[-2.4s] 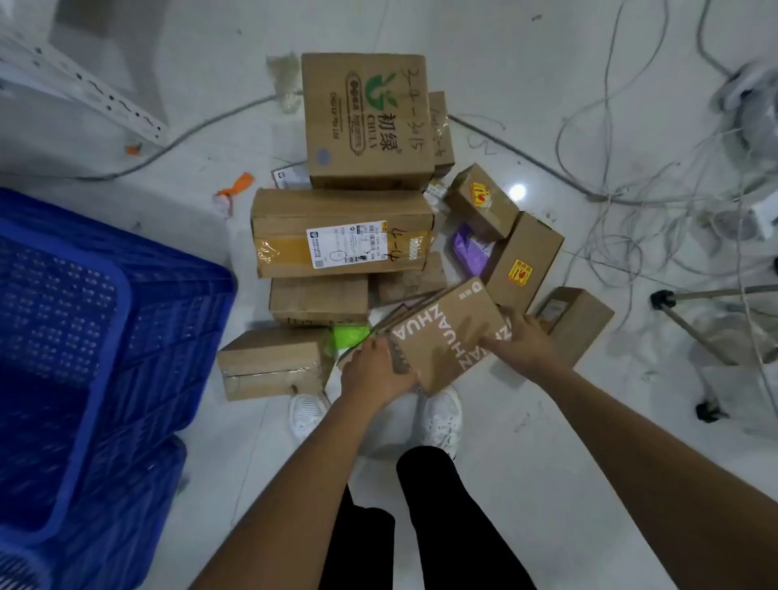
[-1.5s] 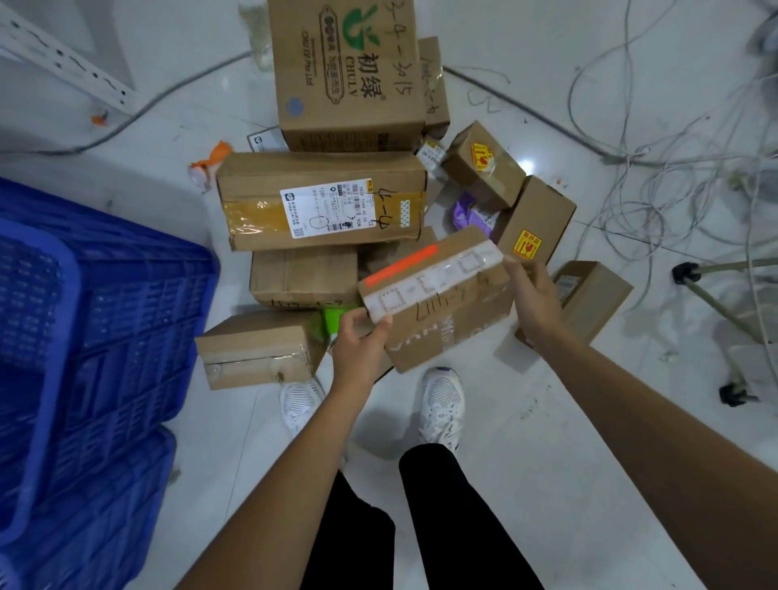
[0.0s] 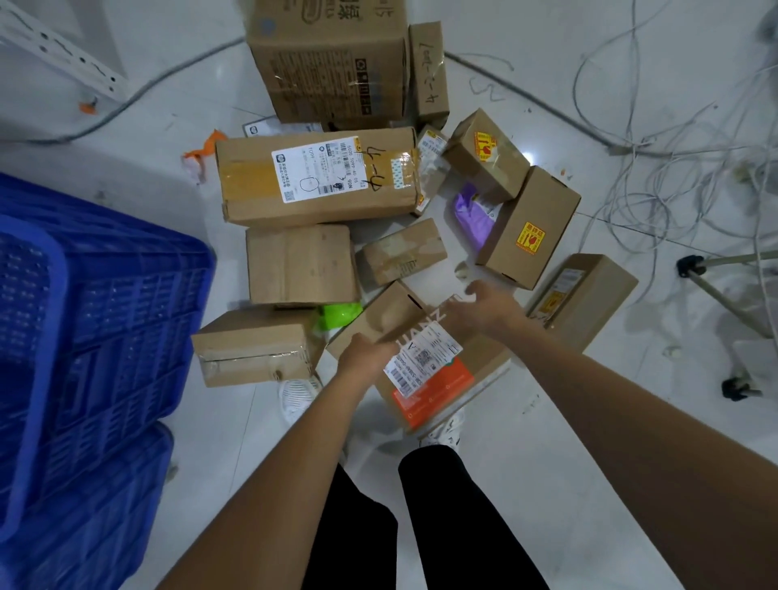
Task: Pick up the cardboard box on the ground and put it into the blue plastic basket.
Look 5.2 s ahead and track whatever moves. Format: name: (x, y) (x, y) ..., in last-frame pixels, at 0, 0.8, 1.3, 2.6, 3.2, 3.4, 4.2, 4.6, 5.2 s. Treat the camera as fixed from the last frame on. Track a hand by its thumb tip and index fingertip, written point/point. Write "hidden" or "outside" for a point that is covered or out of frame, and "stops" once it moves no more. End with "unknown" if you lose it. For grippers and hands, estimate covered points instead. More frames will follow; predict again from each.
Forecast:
cardboard box with orange panel and white lettering: (438, 365) (433, 336) (417, 331) (379, 321) hidden hidden outside outside outside
left hand: (399, 349)/(379, 359) (402, 366)/(385, 358) (387, 366)/(363, 318) (353, 381)/(330, 253) unknown
right hand: (448, 299)/(468, 299) (482, 335)/(505, 335) (446, 365)/(485, 299) (423, 383)/(366, 252) unknown

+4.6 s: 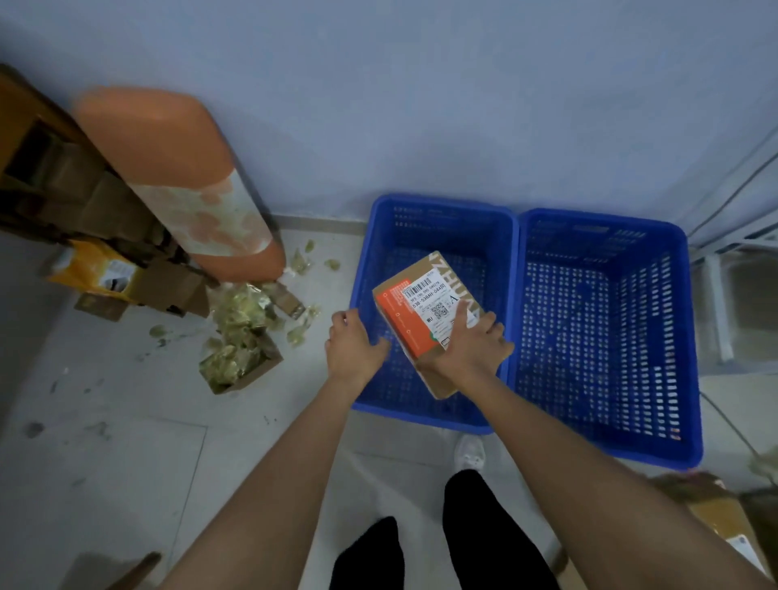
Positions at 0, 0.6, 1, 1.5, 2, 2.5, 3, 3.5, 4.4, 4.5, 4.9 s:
cardboard box with orange panel and white lettering: (430, 321) (403, 330) (412, 346) (392, 345) (399, 356) (387, 359) (394, 353) stops
left hand: (383, 339)/(357, 316) (382, 333)/(414, 309) (394, 352)/(414, 338) (378, 382)/(386, 373) (381, 380)/(386, 359) (376, 394)/(377, 371) (415, 350)/(410, 327) (622, 360)/(622, 316) outside outside outside
right hand: (411, 363)/(468, 300) (385, 360)/(426, 318) (389, 359)/(431, 351) (381, 387)/(400, 365) (395, 385)/(413, 365) (383, 388)/(398, 367) (441, 370)/(463, 336) (678, 391)/(738, 346) outside outside outside

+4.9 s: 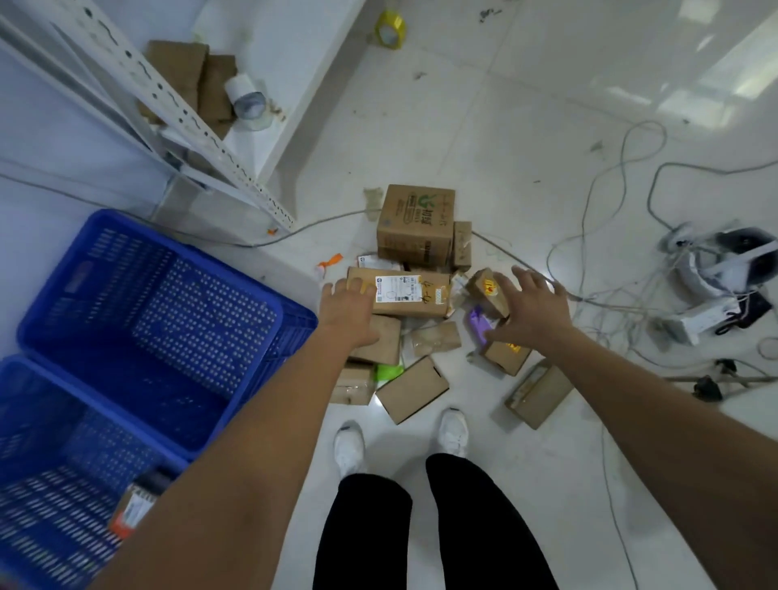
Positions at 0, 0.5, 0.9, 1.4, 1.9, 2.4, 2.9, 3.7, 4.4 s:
long cardboard box with yellow tape and white label: (399, 292) (399, 292) (399, 292) (396, 287) (379, 237) (280, 254) outside outside outside
left hand: (373, 330)/(370, 287) (351, 307)/(356, 258) (372, 308)/(375, 261) (365, 306)/(381, 270) (347, 271)/(350, 210) (282, 317)/(210, 246) outside outside outside
right hand: (481, 334)/(494, 271) (415, 312)/(427, 253) (412, 317)/(410, 268) (412, 313)/(407, 269) (409, 266)/(388, 204) (336, 279)/(271, 204) (46, 547)/outside outside outside

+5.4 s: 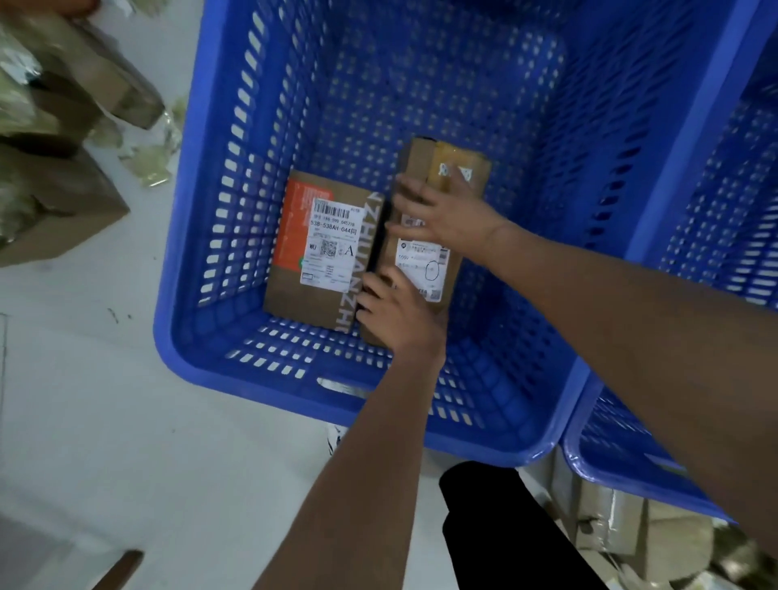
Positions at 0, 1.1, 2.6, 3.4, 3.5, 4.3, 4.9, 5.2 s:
cardboard box with white label and handwritten 3: (675, 545) (675, 545) (675, 545) (675, 545) (675, 545) (668, 527) (743, 570) (684, 556)
left hand: (441, 314)/(380, 274) (479, 296)/(451, 191) unknown
right hand: (461, 237)/(390, 219) (590, 309)/(632, 156) outside outside outside (703, 561)/(682, 551) outside outside

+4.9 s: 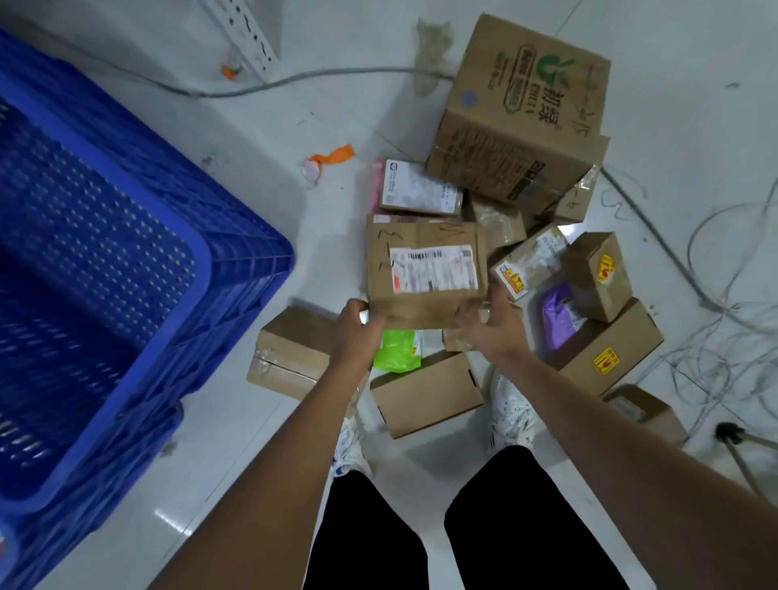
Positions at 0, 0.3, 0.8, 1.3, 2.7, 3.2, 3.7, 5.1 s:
cardboard box with white label and handwritten 3: (427, 270) (421, 307) (417, 304) (425, 329) hidden hidden outside outside
left hand: (386, 310)/(376, 311) (396, 370)/(380, 358) (401, 344)/(389, 258) (409, 376)/(401, 284) unknown
right hand: (452, 310)/(473, 295) (451, 359)/(482, 330) (436, 329)/(407, 242) (452, 359)/(423, 270) unknown

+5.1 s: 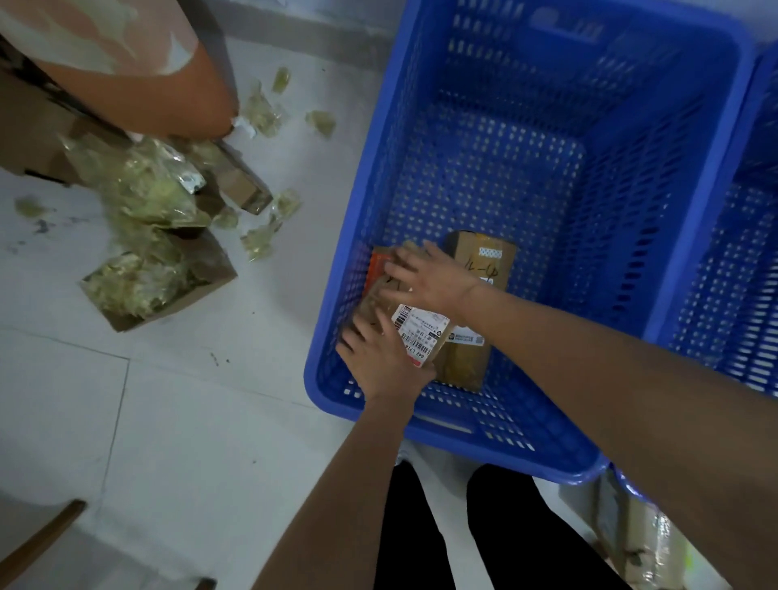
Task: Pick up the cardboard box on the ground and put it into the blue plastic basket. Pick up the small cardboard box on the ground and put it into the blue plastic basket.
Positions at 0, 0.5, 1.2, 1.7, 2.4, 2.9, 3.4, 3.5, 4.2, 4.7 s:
cardboard box with white label and handwritten 3: (405, 322) (392, 315) (399, 324) (448, 350) (448, 350) hidden hidden hidden hidden hidden
left hand: (435, 364)/(373, 312) (428, 357)/(352, 329) (420, 371)/(375, 329) (641, 264)/(612, 148) outside outside outside outside outside outside
right hand: (439, 305)/(379, 281) (430, 329)/(433, 268) (460, 348)/(468, 281) (747, 393)/outside outside outside outside outside outside outside

